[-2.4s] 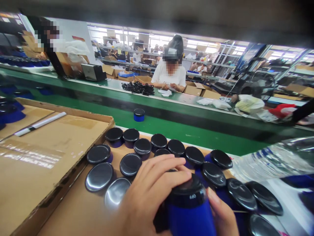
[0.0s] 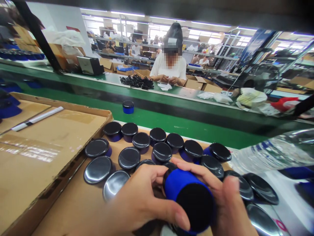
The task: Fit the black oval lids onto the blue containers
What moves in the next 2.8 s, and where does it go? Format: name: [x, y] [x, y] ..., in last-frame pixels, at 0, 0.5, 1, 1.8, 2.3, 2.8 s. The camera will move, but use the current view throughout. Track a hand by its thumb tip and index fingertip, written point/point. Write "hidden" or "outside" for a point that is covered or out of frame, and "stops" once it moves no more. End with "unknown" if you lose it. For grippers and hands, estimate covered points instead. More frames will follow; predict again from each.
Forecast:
blue container with black lid: [188, 198] [189, 197] [211, 153] [182, 127] stops
left hand: [205, 235]/[189, 194] outside/[193, 178] [145, 147]/[145, 138] [143, 153]/[128, 141] [146, 156]/[126, 138] [147, 158]/[132, 141]
right hand: [229, 173]/[179, 170] [229, 189]/[184, 150] [206, 155]/[225, 137] [196, 119]/[202, 112] unknown

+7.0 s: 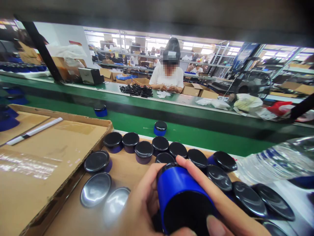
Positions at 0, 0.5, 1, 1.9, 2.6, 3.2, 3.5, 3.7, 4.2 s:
blue container with black lid: [185, 200] [182, 196] [203, 218] [200, 204] [207, 224] [190, 186] [189, 182] [192, 187] [202, 199]
left hand: outside/[181, 169] [196, 226]/[168, 163] [189, 227]/[191, 178] [175, 202]/[198, 171] [193, 228]/[211, 186] [182, 200]/[192, 159] [178, 196]/[191, 158] [188, 208]/[194, 156] outside/[193, 175]

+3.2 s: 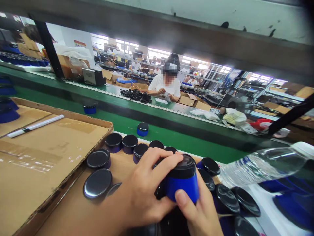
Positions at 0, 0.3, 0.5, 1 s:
blue container with black lid: [182, 178] [180, 176] [183, 178] [189, 190]
left hand: [175, 191]/[184, 158] [172, 188]/[184, 157] [179, 195]/[186, 154] [196, 215]/[184, 173]
right hand: [177, 189]/[182, 155] [191, 183]/[189, 149] [208, 183]/[196, 153] [278, 202]/[214, 178]

